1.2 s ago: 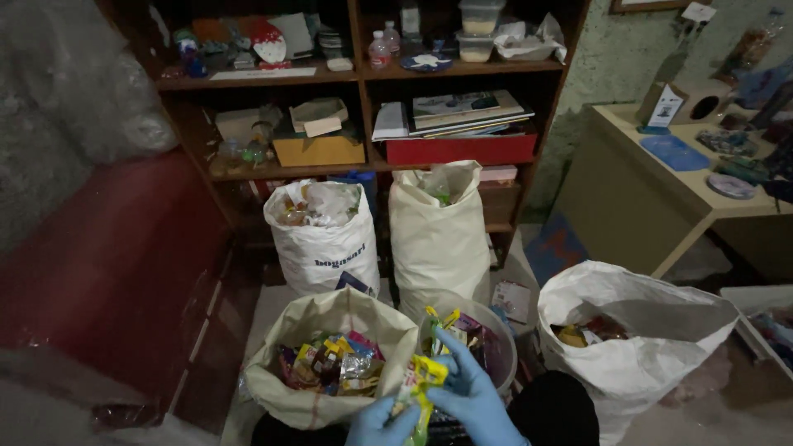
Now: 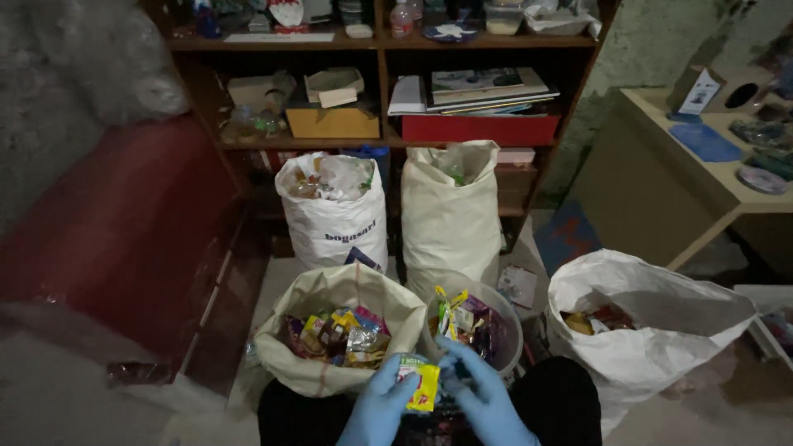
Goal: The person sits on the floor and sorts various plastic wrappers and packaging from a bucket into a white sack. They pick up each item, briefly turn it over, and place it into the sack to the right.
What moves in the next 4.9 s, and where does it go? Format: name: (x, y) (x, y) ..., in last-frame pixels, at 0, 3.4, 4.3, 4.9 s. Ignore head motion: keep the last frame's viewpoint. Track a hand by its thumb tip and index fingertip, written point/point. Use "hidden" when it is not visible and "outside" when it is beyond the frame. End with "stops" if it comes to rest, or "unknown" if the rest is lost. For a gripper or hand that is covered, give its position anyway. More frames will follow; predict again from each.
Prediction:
small yellow-green wrapper: (420, 383) (594, 310) stops
yellow foil-lined packet with red lettering: hidden (475, 338) (412, 377) (411, 378)
left hand: (416, 377)/(419, 363) (439, 431)/(438, 414) (393, 352)/(387, 351) (378, 351)/(373, 348)
right hand: (448, 380)/(435, 345) (487, 335)/(483, 337) (435, 374)/(424, 358) (435, 368)/(430, 356)

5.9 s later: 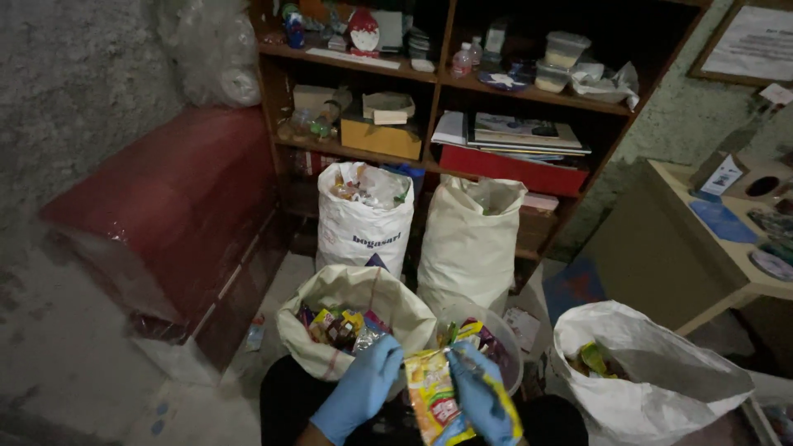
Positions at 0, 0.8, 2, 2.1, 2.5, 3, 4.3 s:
yellow foil-lined packet with red lettering: (435, 395) (411, 384) (427, 376) (429, 381) (433, 386) (435, 383) (409, 373)
left hand: (399, 354)/(393, 363) (408, 359)/(410, 351) (403, 372)/(399, 357) (402, 376)/(404, 366) (396, 384)/(407, 398) (418, 400)/(416, 370) (398, 367)/(399, 352)
right hand: (456, 351)/(433, 359) (471, 352)/(454, 339) (446, 364)/(443, 345) (451, 370)/(446, 351) (467, 371)/(453, 375) (448, 365)/(452, 351) (440, 416)/(434, 413)

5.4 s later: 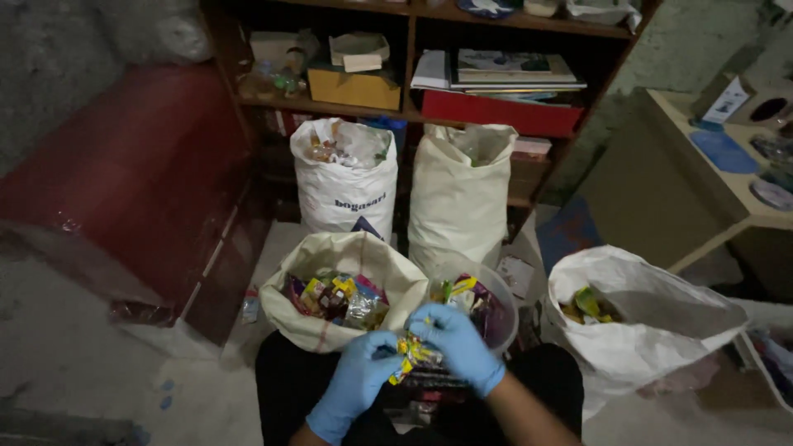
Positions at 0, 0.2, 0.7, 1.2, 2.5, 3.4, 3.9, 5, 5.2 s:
yellow foil-lined packet with red lettering: (410, 352) (402, 343) (422, 343) (514, 339) (591, 306) stops
green Malkist cracker wrapper: hidden hidden hidden hidden (451, 311) (421, 345) (414, 354) (424, 371) (426, 367)
left hand: (404, 359)/(403, 359) (400, 344)/(403, 337) (406, 357)/(412, 352) (425, 394)/(448, 377) (426, 412)/(425, 387) (377, 334)/(377, 342) (386, 338)/(374, 339) (403, 355)/(404, 366) (399, 364)/(410, 346)
right hand: (410, 327)/(409, 329) (412, 341)/(401, 329) (416, 358)/(412, 359) (514, 336)/(513, 330) (467, 310)/(468, 308) (463, 338)/(458, 326) (449, 347)/(467, 299) (459, 364)/(438, 328) (435, 361)/(425, 345)

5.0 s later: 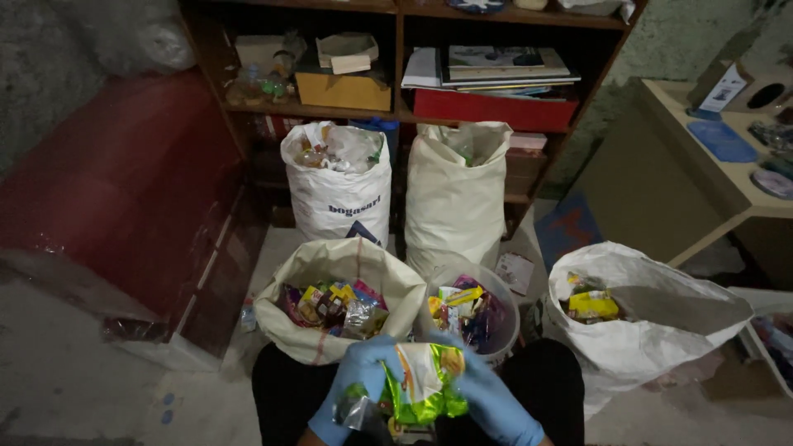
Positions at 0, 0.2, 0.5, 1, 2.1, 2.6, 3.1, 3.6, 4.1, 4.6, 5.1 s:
green Malkist cracker wrapper: (421, 382) (424, 377) (419, 376) (425, 380) (491, 352) (639, 314) (641, 321) (640, 310) stops
narrow white and blue sachet: hidden hidden hidden hidden hidden (455, 327) (455, 327) (455, 327) (462, 303) (409, 341) (400, 358)
left hand: (400, 367)/(401, 378) (396, 376)/(407, 357) (421, 377)/(420, 352) (413, 390)/(423, 392) (391, 361)/(413, 354) unknown
right hand: (456, 375)/(434, 336) (433, 371)/(423, 354) (431, 365)/(434, 362) (434, 377)/(429, 358) (505, 350)/(501, 338) (643, 318)/(639, 317) (634, 331)/(666, 306) (470, 309)/(468, 312) (456, 318)/(465, 325) (423, 358)/(435, 360) (415, 376)/(410, 384)

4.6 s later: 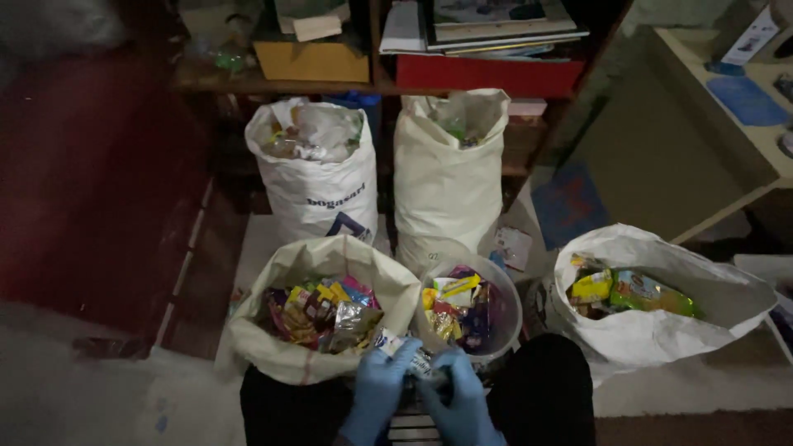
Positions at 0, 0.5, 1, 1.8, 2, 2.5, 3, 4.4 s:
narrow white and blue sachet: (405, 353) (396, 380) (417, 388) (421, 403) (421, 410) (428, 415) (425, 411) (432, 412)
left hand: (411, 357)/(420, 344) (375, 339)/(380, 324) (430, 401)/(449, 369) (417, 392)/(416, 422) (403, 386)/(418, 425) (424, 413)/(429, 441) (421, 420)/(440, 406) (420, 421)/outside
right hand: (421, 374)/(434, 375) (413, 393)/(408, 401) (422, 378)/(416, 398) (432, 392)/(437, 398) (434, 394)/(437, 401) (439, 386)/(444, 397) (428, 425)/(411, 400) (436, 399)/(432, 375)

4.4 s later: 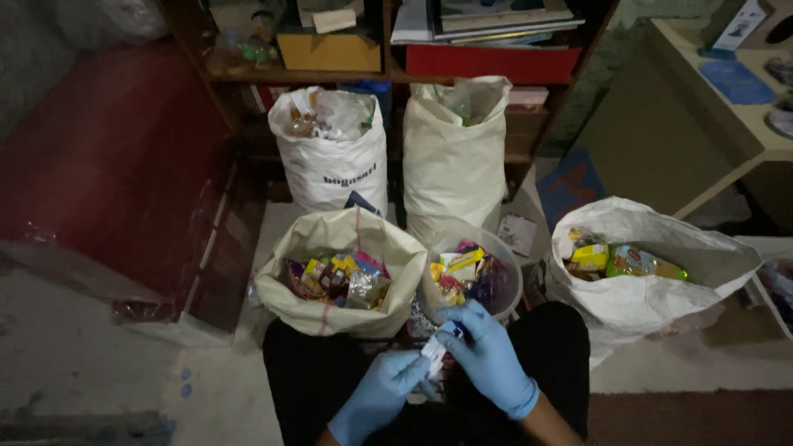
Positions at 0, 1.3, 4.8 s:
narrow white and blue sachet: (437, 347) (428, 331) hidden
left hand: (427, 358)/(433, 382) (420, 355)/(431, 331) (431, 356)/(430, 339)
right hand: (440, 335)/(437, 314) (423, 336)/(417, 329) (532, 284)/(529, 277)

